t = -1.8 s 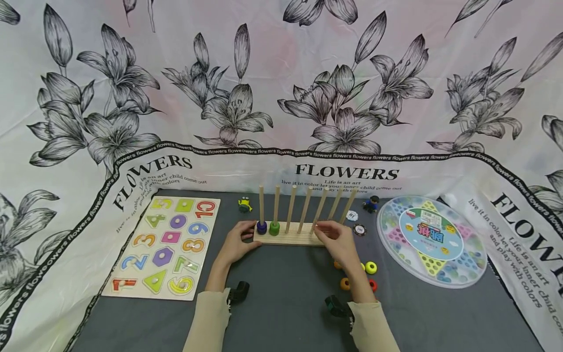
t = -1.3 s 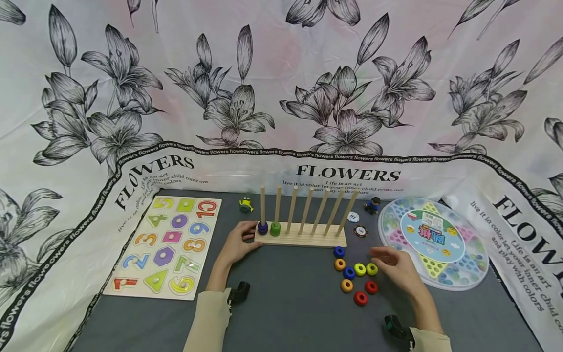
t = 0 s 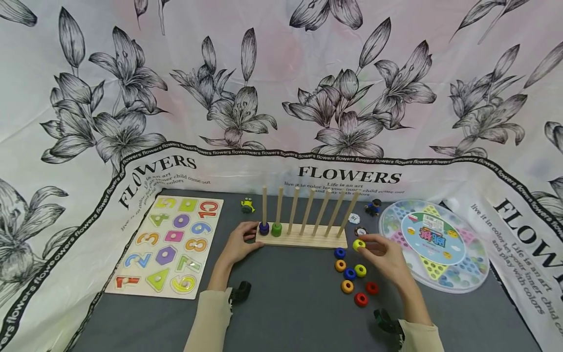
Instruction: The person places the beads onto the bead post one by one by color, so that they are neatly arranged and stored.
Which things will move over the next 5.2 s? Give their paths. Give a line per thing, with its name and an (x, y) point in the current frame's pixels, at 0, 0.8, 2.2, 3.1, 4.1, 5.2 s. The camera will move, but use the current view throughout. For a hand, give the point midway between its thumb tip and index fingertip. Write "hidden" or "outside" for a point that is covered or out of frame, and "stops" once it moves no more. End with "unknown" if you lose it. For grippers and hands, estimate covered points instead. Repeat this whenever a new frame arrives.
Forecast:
yellow ring bead: (359, 245) (320, 216) (296, 185) (294, 190) (290, 221) (289, 231)
right hand: (362, 242) (324, 215) (300, 184) (300, 189) (296, 222) (317, 233)

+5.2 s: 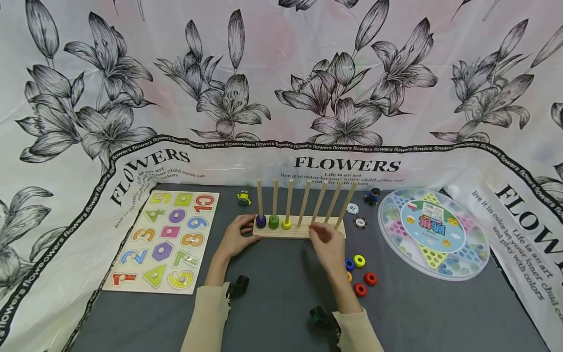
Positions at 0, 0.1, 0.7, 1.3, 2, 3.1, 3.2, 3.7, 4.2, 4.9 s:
yellow ring bead: (359, 261) (359, 261) (358, 260) (361, 249) (308, 203) (290, 180) (290, 183) (287, 205) (286, 218) (286, 220)
right hand: (314, 226) (323, 226) (360, 249) (361, 247) (312, 204) (293, 180) (292, 182) (291, 205) (290, 218) (299, 226)

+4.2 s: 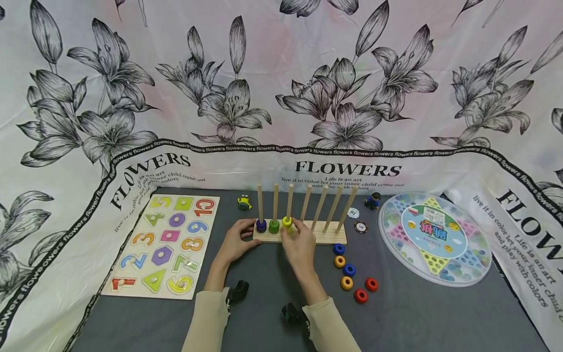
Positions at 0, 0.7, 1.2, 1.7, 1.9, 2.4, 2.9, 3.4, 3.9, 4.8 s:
blue ring bead: (339, 249) (339, 249) (339, 249) (339, 249) (339, 248) (339, 248) (338, 248) (327, 236) (313, 205) (310, 182)
right hand: (291, 222) (300, 230) (335, 238) (346, 246) (345, 246) (344, 248) (342, 247) (331, 234) (318, 205) (314, 181)

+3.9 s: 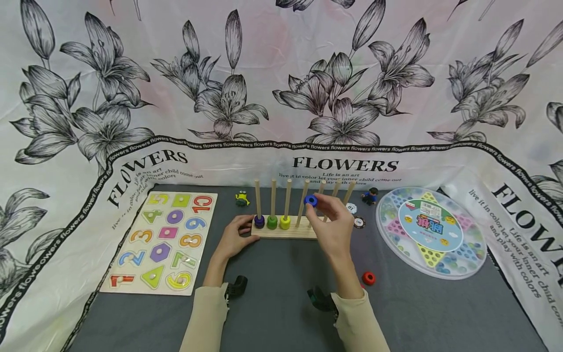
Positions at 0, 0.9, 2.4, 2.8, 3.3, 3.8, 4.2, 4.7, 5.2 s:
blue ring bead: (311, 200) (307, 177) (298, 221) stops
blue ring bead: (346, 265) (346, 265) (346, 265) (346, 265) (346, 265) (346, 265) (346, 265) (346, 260) (340, 226)
right hand: (316, 200) (311, 177) (303, 221) (307, 225) (336, 231) (358, 254) (354, 259) (350, 258) (345, 224)

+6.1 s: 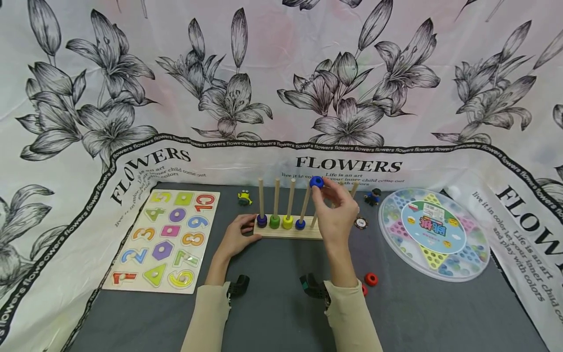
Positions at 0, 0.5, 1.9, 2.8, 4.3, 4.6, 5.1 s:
blue ring bead: (317, 182) (313, 177) (301, 219) stops
orange ring bead: (339, 255) (339, 255) (339, 255) (339, 255) (337, 252) (336, 237) (337, 189)
right hand: (322, 184) (317, 179) (305, 218) (314, 225) (341, 249) (340, 232) (343, 190)

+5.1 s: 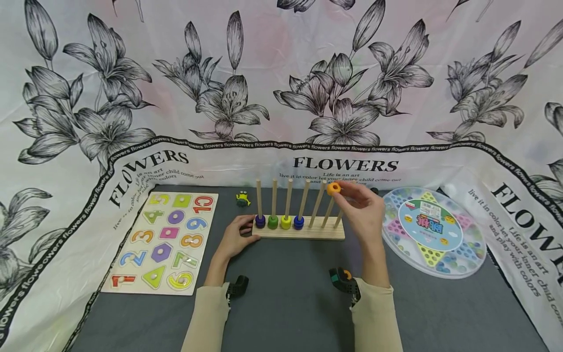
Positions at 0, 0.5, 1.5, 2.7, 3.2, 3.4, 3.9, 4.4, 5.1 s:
orange ring bead: (333, 189) (326, 180) (320, 192) (311, 225) stops
orange ring bead: (347, 275) (347, 275) (347, 275) (347, 275) (347, 275) (347, 275) (341, 275) (331, 255) (329, 206)
right hand: (340, 189) (333, 179) (324, 192) (329, 230) (344, 258) (348, 266) (343, 272) (335, 252) (335, 205)

